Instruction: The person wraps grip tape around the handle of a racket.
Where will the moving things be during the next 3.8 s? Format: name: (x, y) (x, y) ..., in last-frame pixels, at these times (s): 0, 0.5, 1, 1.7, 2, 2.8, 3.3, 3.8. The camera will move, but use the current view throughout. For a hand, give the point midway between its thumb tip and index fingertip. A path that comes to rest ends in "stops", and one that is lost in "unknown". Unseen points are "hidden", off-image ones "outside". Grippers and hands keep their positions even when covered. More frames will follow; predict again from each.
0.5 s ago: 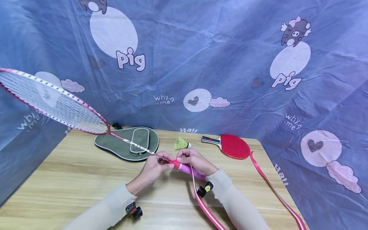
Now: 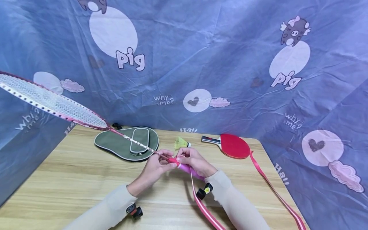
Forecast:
pink and white badminton racket: (109, 128) (112, 125) (115, 124) (109, 128) (109, 125) (112, 125) (113, 126) (110, 125)
red grip tape: (198, 201) (201, 200) (203, 198) (199, 200) (198, 201) (204, 199) (206, 201) (208, 196)
right hand: (179, 161) (180, 164) (181, 163) (180, 163) (179, 166) (182, 167) (182, 169) (181, 165)

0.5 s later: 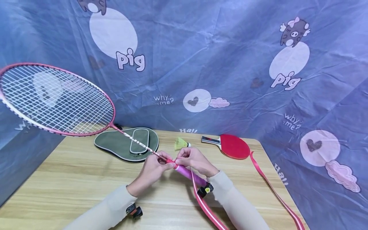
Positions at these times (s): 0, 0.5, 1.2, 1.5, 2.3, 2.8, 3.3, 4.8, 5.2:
red grip tape: (200, 199) (202, 197) (198, 200) (197, 201) (203, 199) (204, 201) (207, 195) (200, 198) (204, 194)

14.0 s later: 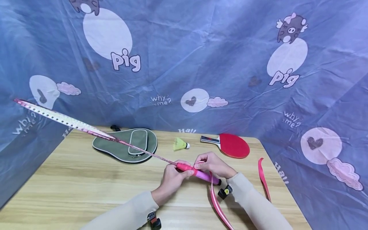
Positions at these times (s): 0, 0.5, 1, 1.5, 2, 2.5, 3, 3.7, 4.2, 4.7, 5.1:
pink and white badminton racket: (117, 141) (120, 141) (120, 141) (114, 143) (117, 139) (120, 145) (118, 147) (120, 141) (117, 144) (115, 153) (117, 152)
red grip tape: (214, 201) (216, 201) (213, 198) (212, 198) (215, 199) (217, 198) (217, 197) stops

